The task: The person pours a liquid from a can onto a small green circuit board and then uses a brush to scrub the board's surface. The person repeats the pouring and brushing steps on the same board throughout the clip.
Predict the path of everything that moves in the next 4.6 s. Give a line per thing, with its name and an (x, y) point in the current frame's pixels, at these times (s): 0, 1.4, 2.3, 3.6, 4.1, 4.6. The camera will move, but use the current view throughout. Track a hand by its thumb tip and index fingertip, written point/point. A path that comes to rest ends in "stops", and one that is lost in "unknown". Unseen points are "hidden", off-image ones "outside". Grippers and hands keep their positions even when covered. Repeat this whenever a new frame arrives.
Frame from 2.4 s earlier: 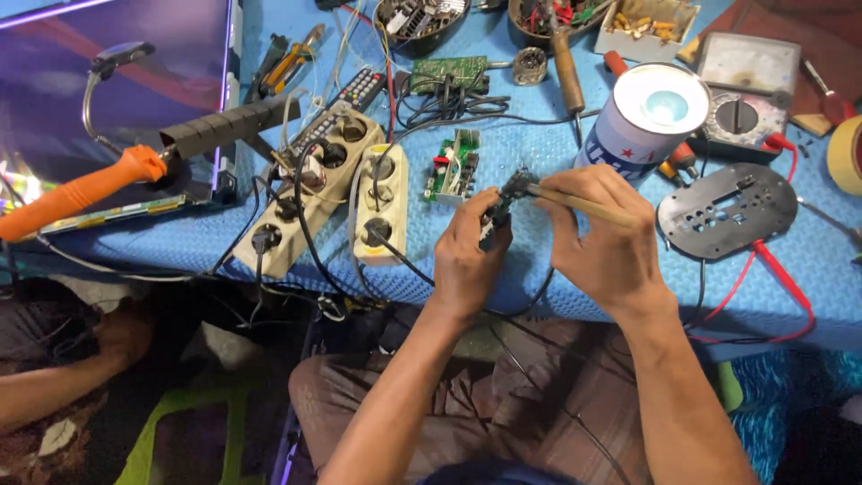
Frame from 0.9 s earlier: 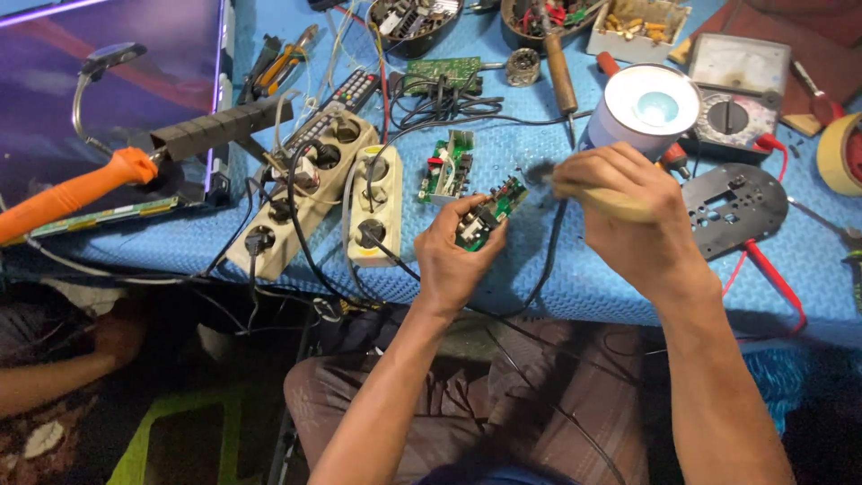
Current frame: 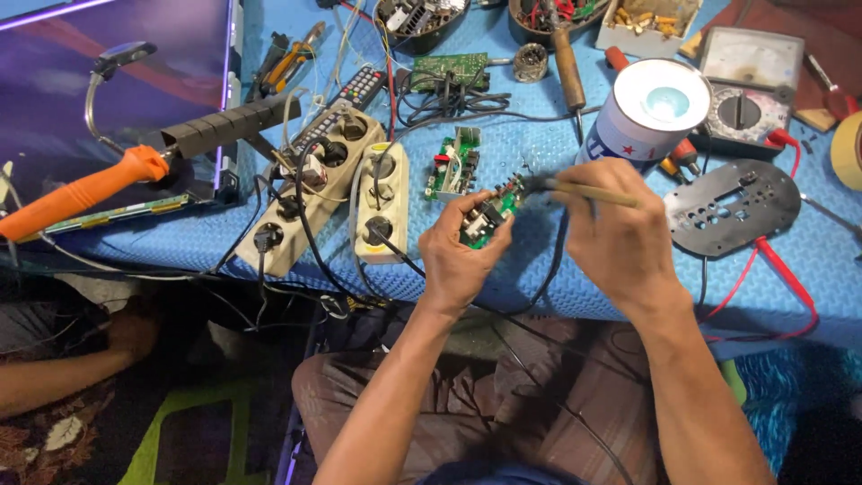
wooden-handled paintbrush: (582, 191) (597, 210) (549, 221) (634, 205) (630, 171) (637, 188)
right hand: (555, 186)/(558, 188) (546, 197)/(546, 199) (530, 199)/(515, 214) (558, 186)/(564, 181) (552, 163)/(560, 155) (563, 177)/(572, 166)

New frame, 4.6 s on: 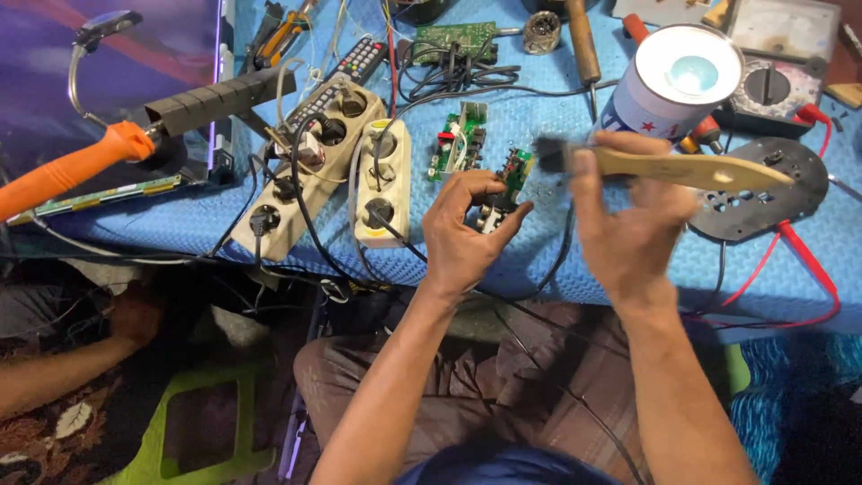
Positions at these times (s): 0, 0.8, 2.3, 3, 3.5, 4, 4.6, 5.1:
narrow green circuit board: (502, 189) (507, 172) (493, 157) (482, 168) (483, 167) (478, 161) (484, 158) (486, 159)
wooden-handled paintbrush: (663, 167) (648, 202) (604, 207) (576, 217) (584, 217) (602, 221) (603, 196) (594, 191)
left hand: (527, 202)/(501, 183) (499, 186)/(502, 170) (479, 179)/(484, 163) (496, 190)/(471, 178) (494, 184)/(461, 172) (499, 184)/(467, 173) (497, 191)/(476, 173) (490, 192)/(475, 168)
right hand: (581, 154)/(591, 143) (575, 176)/(588, 169) (541, 193)/(546, 182) (548, 211)/(549, 201) (545, 202)/(548, 194) (557, 201)/(561, 196) (552, 195)/(555, 192) (562, 188)/(561, 184)

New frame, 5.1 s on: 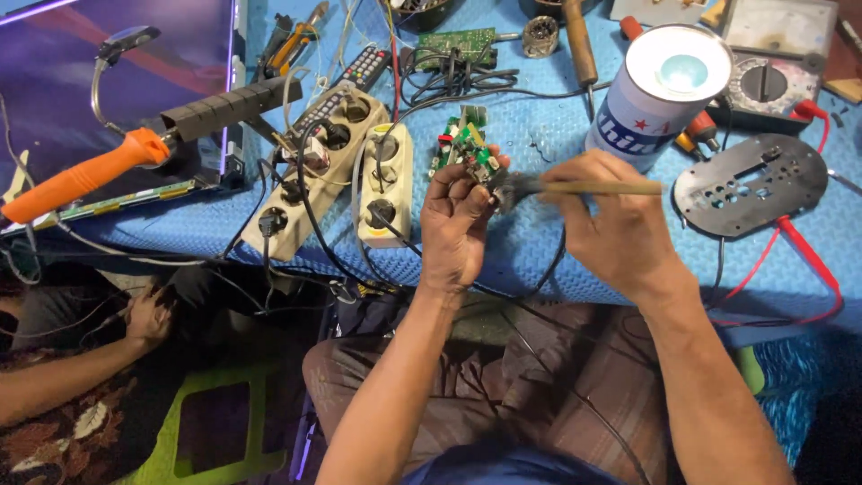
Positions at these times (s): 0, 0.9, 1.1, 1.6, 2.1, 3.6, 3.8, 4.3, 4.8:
narrow green circuit board: (480, 159) (479, 159) (481, 159) (478, 156) (476, 156) (500, 163) (511, 172) (504, 166) (510, 173)
wooden-handled paintbrush: (582, 187) (625, 187) (593, 185) (563, 186) (557, 202) (588, 172) (609, 164) (621, 138) (599, 137)
left hand: (484, 191)/(469, 168) (486, 178)/(466, 140) (481, 178)/(462, 140) (484, 181)/(463, 143) (488, 182)/(469, 147) (509, 196)/(487, 152) (509, 200)/(482, 156) (511, 199)/(490, 153) (516, 202)/(494, 157)
right hand: (551, 185)/(550, 181) (545, 175)/(550, 167) (547, 183)/(548, 178) (533, 185)/(540, 182) (524, 183)/(526, 186) (546, 165)/(555, 160) (542, 153)/(550, 147) (543, 147)/(544, 143) (558, 146)/(561, 139)

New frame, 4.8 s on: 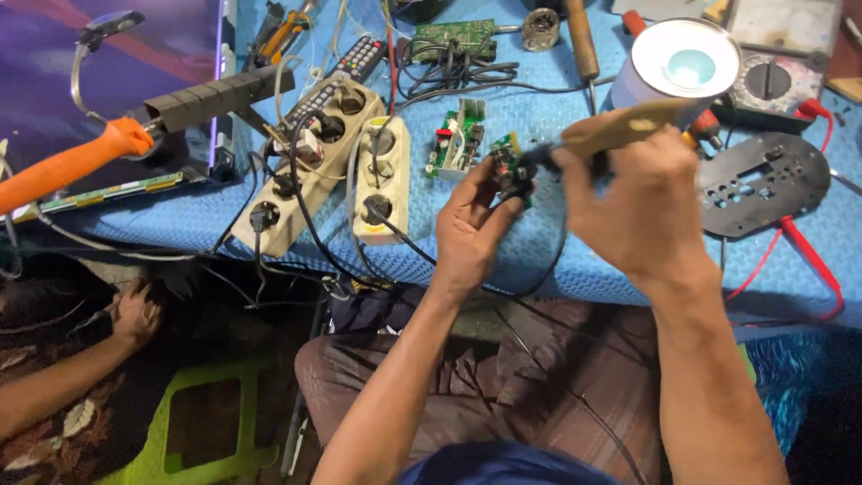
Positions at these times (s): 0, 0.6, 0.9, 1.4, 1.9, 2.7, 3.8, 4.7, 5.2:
narrow green circuit board: (510, 168) (496, 162) (498, 157) (498, 170) (490, 186) (488, 181) (490, 197) (501, 180) (501, 186)
wooden-handled paintbrush: (606, 132) (669, 150) (619, 176) (636, 171) (663, 177) (643, 172) (600, 180) (621, 140) (569, 153)
left hand: (516, 198)/(494, 151) (485, 178)/(476, 130) (486, 169)/(484, 134) (474, 164)/(488, 126) (473, 159)/(509, 132) (474, 151)/(516, 134) (477, 154)/(509, 186) (479, 144)/(523, 185) (488, 150)/(520, 177)
right hand: (563, 141)/(566, 134) (581, 147)/(587, 139) (547, 176)/(550, 171) (555, 169)/(564, 161) (582, 157)/(590, 147) (548, 156)/(551, 146) (533, 160)/(537, 146) (542, 152)/(547, 145) (542, 155)/(539, 152)

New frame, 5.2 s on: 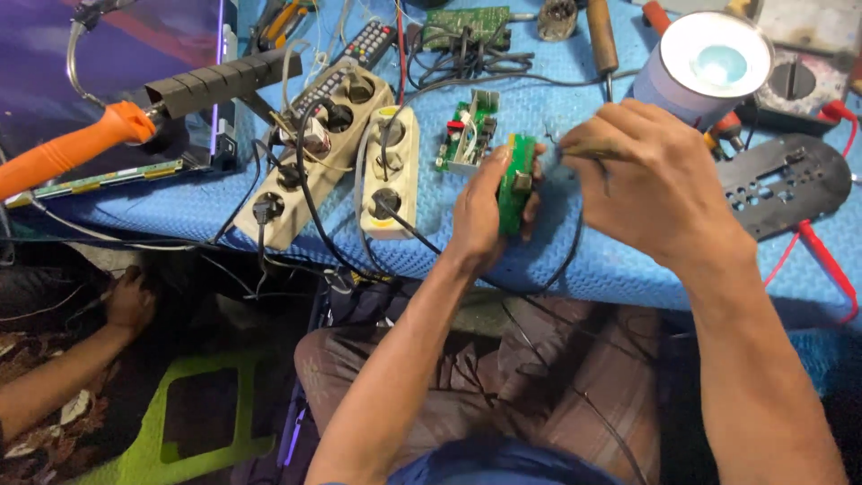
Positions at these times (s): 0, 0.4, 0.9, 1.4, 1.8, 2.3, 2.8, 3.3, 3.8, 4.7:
narrow green circuit board: (517, 183) (516, 187) (519, 192) (518, 187) (518, 182) (512, 175) (514, 177) (512, 173) (509, 171) (527, 168)
wooden-handled paintbrush: (593, 152) (599, 170) (642, 166) (646, 166) (599, 150) (569, 179) (639, 190) (719, 184) (723, 150) (654, 196)
white and blue thinner can: (698, 73) (698, 73) (698, 73) (698, 73) (698, 73) (698, 73) (698, 73) (698, 73) (698, 73) (709, 95)
left hand: (505, 145)/(537, 175) (506, 150)/(543, 152) (505, 150)/(538, 178) (513, 165)/(538, 171) (496, 148)/(536, 176) (495, 146)/(543, 145) (490, 145)/(519, 133) (481, 140)/(523, 126) (478, 140)/(517, 122) (509, 138)/(529, 109)
right hand: (564, 153)/(561, 150) (556, 159)/(552, 152) (559, 147)/(560, 142) (555, 156)/(558, 151) (560, 161)/(557, 159) (536, 187)/(538, 178) (553, 183)/(558, 183) (637, 166)/(658, 159) (650, 161)/(699, 141) (642, 154)/(744, 54)

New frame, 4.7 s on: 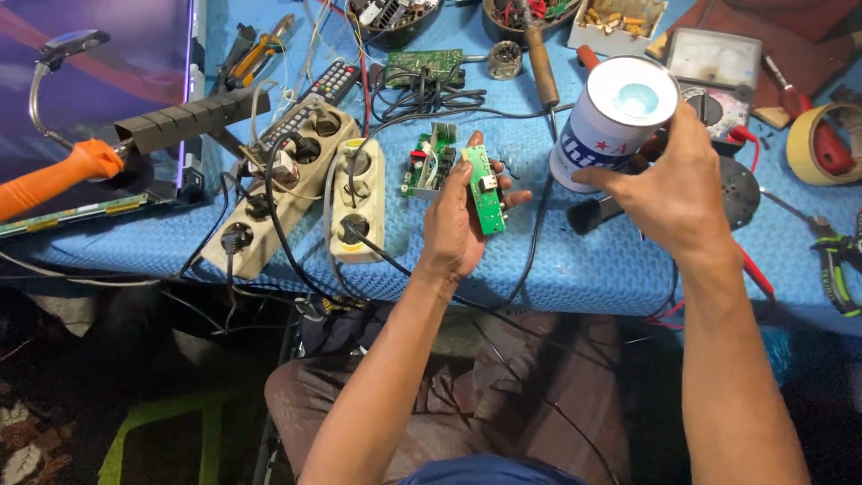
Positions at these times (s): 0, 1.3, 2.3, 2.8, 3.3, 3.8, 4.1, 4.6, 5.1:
white and blue thinner can: (613, 124) (564, 133) (470, 139) (467, 127) (465, 129) (445, 143) (435, 150) (432, 158) (473, 154)
left hand: (465, 163)/(481, 137) (469, 168)/(486, 143) (459, 169)/(489, 147) (458, 167)/(489, 150) (464, 168)/(497, 153) (464, 167)/(501, 154) (464, 167)/(496, 156) (465, 167)/(491, 159) (456, 164)/(482, 152)
right hand: (580, 174)/(653, 89) (555, 185)/(606, 95) (560, 114)/(508, 77) (555, 114)/(507, 67) (553, 114)/(508, 68) (499, 141)/(494, 76) (480, 170)/(500, 80) (485, 182)/(493, 90) (545, 165)/(524, 89)

